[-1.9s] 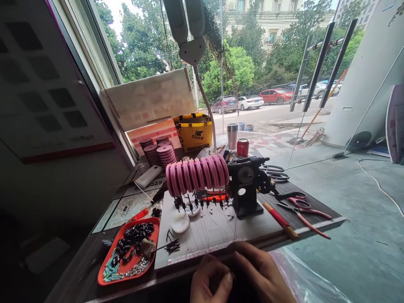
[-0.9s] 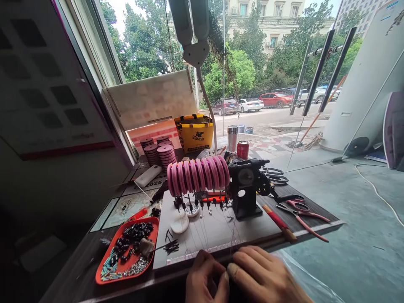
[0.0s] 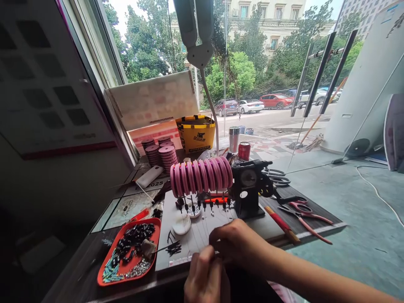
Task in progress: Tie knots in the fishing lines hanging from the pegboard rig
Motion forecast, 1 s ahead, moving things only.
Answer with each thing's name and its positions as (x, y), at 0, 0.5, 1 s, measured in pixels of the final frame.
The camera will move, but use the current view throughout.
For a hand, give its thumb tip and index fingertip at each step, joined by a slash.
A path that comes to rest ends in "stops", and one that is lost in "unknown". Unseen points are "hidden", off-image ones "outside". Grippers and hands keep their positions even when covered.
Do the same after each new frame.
thin clear fishing line: (218, 252) (219, 249) (246, 240)
left hand: (215, 262)/(227, 264) (224, 266)/(230, 277) (233, 273)/(233, 270)
right hand: (216, 246)/(218, 257) (220, 249)/(211, 252) (246, 289)/(247, 297)

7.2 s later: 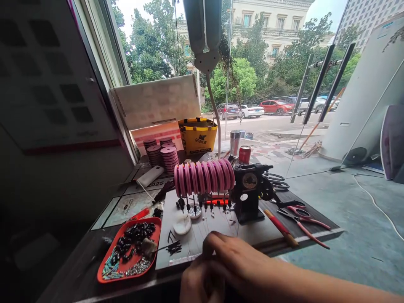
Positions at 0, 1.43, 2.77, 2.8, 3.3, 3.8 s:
thin clear fishing line: hidden (216, 249) (225, 253) (227, 260) (242, 243) (220, 254)
left hand: (226, 269)/(225, 277) (216, 266)/(229, 261) (230, 271)/(235, 278) (230, 273)/(231, 277) (234, 278)/(230, 280) (232, 278)/(235, 286)
right hand: (214, 267)/(212, 265) (218, 246)/(226, 250) (223, 266)/(224, 261) (225, 271)/(223, 266) (241, 300)/outside (219, 260)/(222, 259)

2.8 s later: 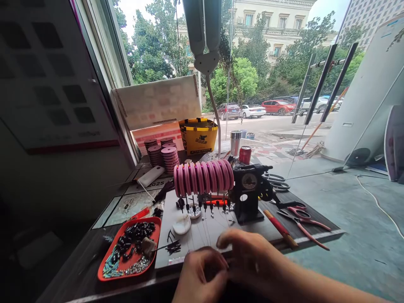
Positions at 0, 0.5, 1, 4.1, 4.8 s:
thin clear fishing line: (225, 259) (240, 243) (218, 253) (221, 259) (237, 242)
left hand: (228, 273)/(229, 276) (231, 277)/(228, 279) (229, 278)/(233, 285) unknown
right hand: (222, 270)/(221, 265) (237, 299)/outside (217, 259)/(220, 258) (224, 276)/(225, 273) (223, 287)/(232, 299)

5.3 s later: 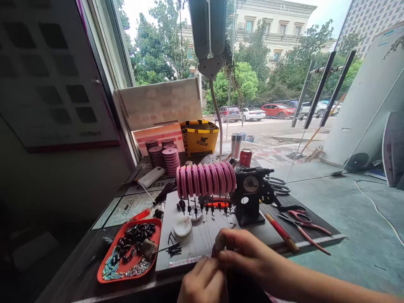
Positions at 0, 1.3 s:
right hand: (217, 262)/(226, 263) (219, 271)/(224, 271)

